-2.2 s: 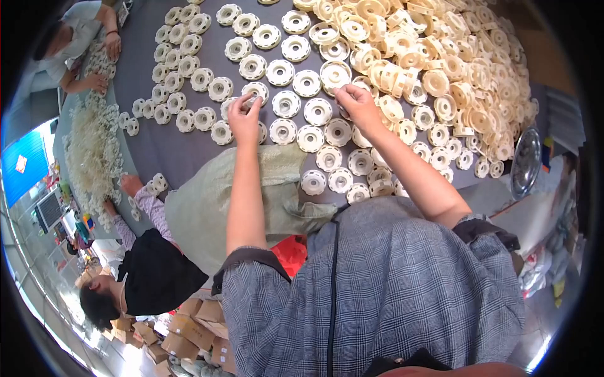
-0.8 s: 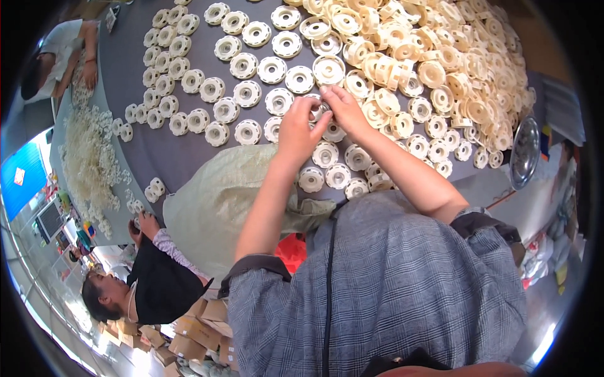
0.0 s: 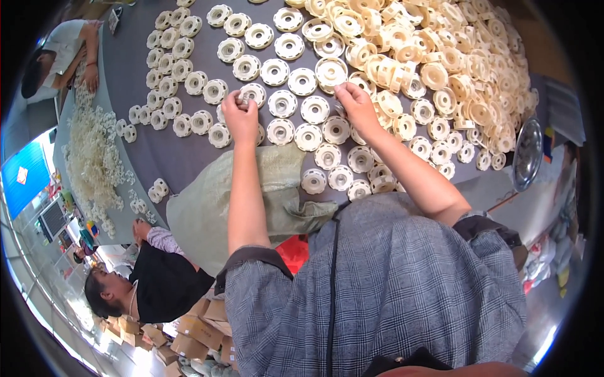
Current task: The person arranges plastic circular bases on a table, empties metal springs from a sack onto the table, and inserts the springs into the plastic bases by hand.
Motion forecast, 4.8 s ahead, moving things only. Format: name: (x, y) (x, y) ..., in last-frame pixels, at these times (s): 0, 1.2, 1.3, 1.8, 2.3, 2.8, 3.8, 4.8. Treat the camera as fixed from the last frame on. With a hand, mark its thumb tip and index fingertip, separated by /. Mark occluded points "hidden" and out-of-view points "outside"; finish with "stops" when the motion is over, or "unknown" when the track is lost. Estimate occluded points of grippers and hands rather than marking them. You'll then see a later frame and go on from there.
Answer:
small bunch of metal springs: (342, 109) (324, 112) (325, 116) (329, 132) (328, 130) (333, 126) (341, 107) (342, 122)
left hand: (251, 100)/(241, 91) (331, 125)/(316, 109) (329, 125)/(317, 114) (316, 129)/(325, 147) (320, 135)/(329, 153) (329, 129)/(331, 137) (276, 78)/(270, 71) (331, 122)/(335, 150)
right hand: (335, 88)/(334, 99) (325, 92)/(323, 102) (321, 97)/(322, 108) (326, 110)/(327, 117) (320, 109)/(323, 122) (327, 105)/(330, 115) (333, 88)/(334, 102) (333, 89)/(341, 101)

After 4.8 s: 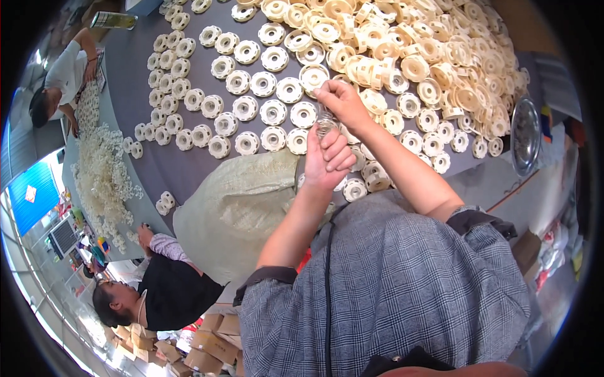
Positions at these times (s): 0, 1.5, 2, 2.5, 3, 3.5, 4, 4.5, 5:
small bunch of metal springs: (326, 121) (337, 90) (345, 93) (336, 95) (335, 100) (339, 96) hidden hidden hidden
left hand: (315, 122)/(321, 147) (314, 127)/(325, 142) (296, 99)/(287, 88) (299, 98)/(289, 86) (303, 85)/(294, 72) (254, 57)/(247, 52) (254, 63)/(245, 59) (251, 157)/(206, 144) (254, 153)/(206, 138)
right hand: (314, 91)/(324, 102) (344, 63)/(334, 84) (346, 71)/(342, 93) (334, 76)/(331, 95) (334, 74)/(326, 100) (340, 76)/(331, 99) (314, 82)/(314, 90) (276, 107)/(252, 72) (266, 117)/(243, 80)

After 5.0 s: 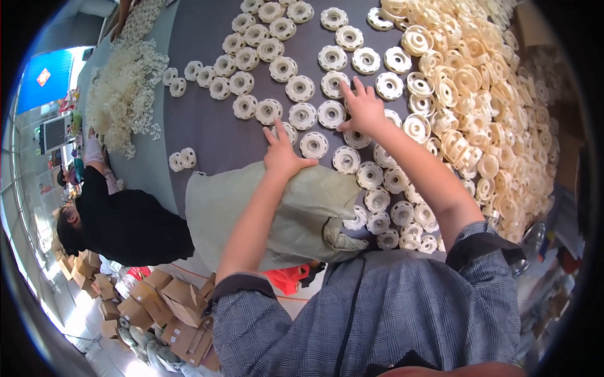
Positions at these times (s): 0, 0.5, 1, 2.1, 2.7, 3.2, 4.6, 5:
white round plastic base: (357, 136) (357, 136) (357, 136) (357, 136) (337, 131) (314, 126) (291, 122) (291, 122)
white round plastic base: (346, 160) (346, 160) (346, 160) (346, 160) (344, 158) (327, 136) (311, 126) (311, 126)
white round plastic base: (331, 114) (316, 99) (277, 68) (272, 67) (272, 67) (272, 67) hidden hidden
white round plastic base: (313, 145) (298, 121) (259, 86) (239, 99) (239, 99) (239, 99) hidden hidden
white round plastic base: (285, 134) (273, 116) (235, 83) hidden hidden hidden hidden hidden
white round plastic base: (302, 116) (288, 95) (252, 59) hidden hidden hidden hidden hidden
white round plastic base: (335, 85) (319, 71) (282, 39) hidden hidden hidden hidden hidden
left hand: (312, 161)/(270, 119) (300, 136)/(257, 106) (263, 96)/(225, 78) (311, 107)/(321, 74) (340, 145)/(334, 113) (326, 150)/(322, 113) (384, 251)/(395, 239) (338, 248)/(344, 237)
right hand: (343, 133)/(341, 83) (326, 115)/(320, 67) (289, 78)/(288, 36) (405, 162)/(412, 120) (388, 200)/(399, 168) (404, 214)/(418, 185) (419, 263)/(437, 258) (400, 267)/(406, 260)

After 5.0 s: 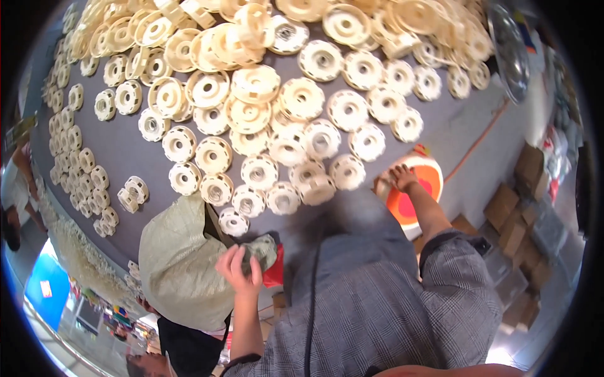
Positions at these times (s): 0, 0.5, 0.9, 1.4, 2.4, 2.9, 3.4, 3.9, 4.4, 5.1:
large bunch of metal springs: hidden hidden hidden hidden hidden hidden (200, 218) (234, 201) (249, 206) (242, 186)
white round plastic base: (127, 200) (127, 200) (127, 200) (127, 200) (121, 214) stops
left hand: (250, 258)/(239, 249) (234, 257)/(226, 251) (241, 255)/(232, 246) (241, 253)/(230, 243) (127, 215)/(107, 205) (206, 221)/(194, 209) (202, 224)/(189, 224) (214, 221)/(198, 221) (231, 213)/(231, 216) (233, 223)/(224, 222)
right hand: (388, 182)/(390, 168) (351, 159)/(350, 150) (341, 154)/(337, 145) (360, 168)/(356, 159) (391, 183)/(403, 178) (290, 184)/(310, 187) (229, 206)/(218, 192) (212, 201)/(217, 200) (224, 210)/(248, 213) (217, 170)/(235, 193)

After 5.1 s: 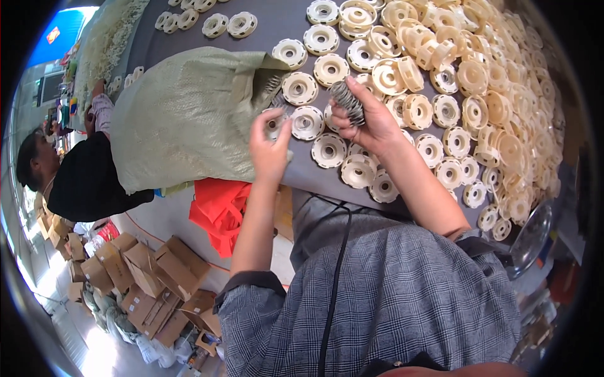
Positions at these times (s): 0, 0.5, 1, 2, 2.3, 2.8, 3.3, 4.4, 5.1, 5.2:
large bunch of metal springs: (347, 103) (341, 113) (340, 112) (361, 95) (363, 96) (357, 98) (356, 109) (357, 114) (334, 106) (341, 106)
white round plastic base: (276, 125) (275, 123) (272, 130) (275, 23) stops
left hand: (284, 122)/(278, 114) (284, 132)/(268, 115) (284, 138)/(258, 108) (265, 25)/(264, 13) (264, 27)/(261, 20) (283, 108)/(277, 99) (279, 64)/(275, 49) (270, 86)/(266, 67) (276, 111)/(271, 94) (275, 113)/(270, 95)
right hand: (353, 74)/(334, 101) (340, 87)/(326, 111) (341, 87)/(328, 108) (365, 72)/(349, 89) (369, 73)/(353, 88) (365, 75)/(347, 88) (363, 86)/(343, 92) (358, 93)/(344, 86) (325, 81)/(318, 85) (333, 80)/(326, 83)

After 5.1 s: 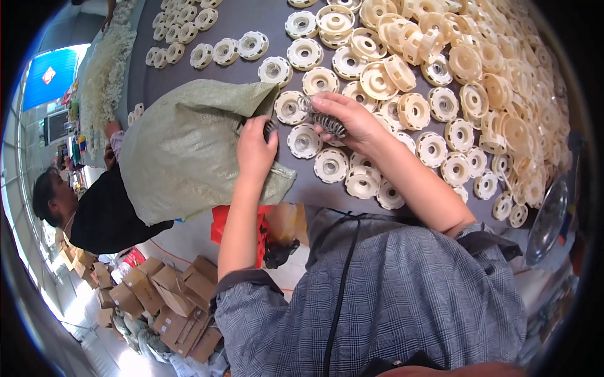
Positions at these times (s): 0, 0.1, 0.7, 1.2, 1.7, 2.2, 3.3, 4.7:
large bunch of metal springs: (327, 122) (334, 121) (378, 112) (406, 98) (399, 106) (392, 110) (408, 88) (412, 104)
left hand: (275, 133)/(267, 116) (274, 135)/(266, 118) (306, 55)/(300, 40) (343, 85)/(338, 70) (315, 91)/(316, 72) (316, 92)/(317, 81) (318, 103)/(317, 82) (360, 105)/(357, 92)
right hand: (313, 99)/(308, 103) (321, 97)/(315, 100) (372, 88)/(363, 89) (406, 75)/(395, 76) (399, 81)/(387, 82) (388, 85)/(379, 87) (399, 82)/(399, 72) (404, 95)/(401, 88)

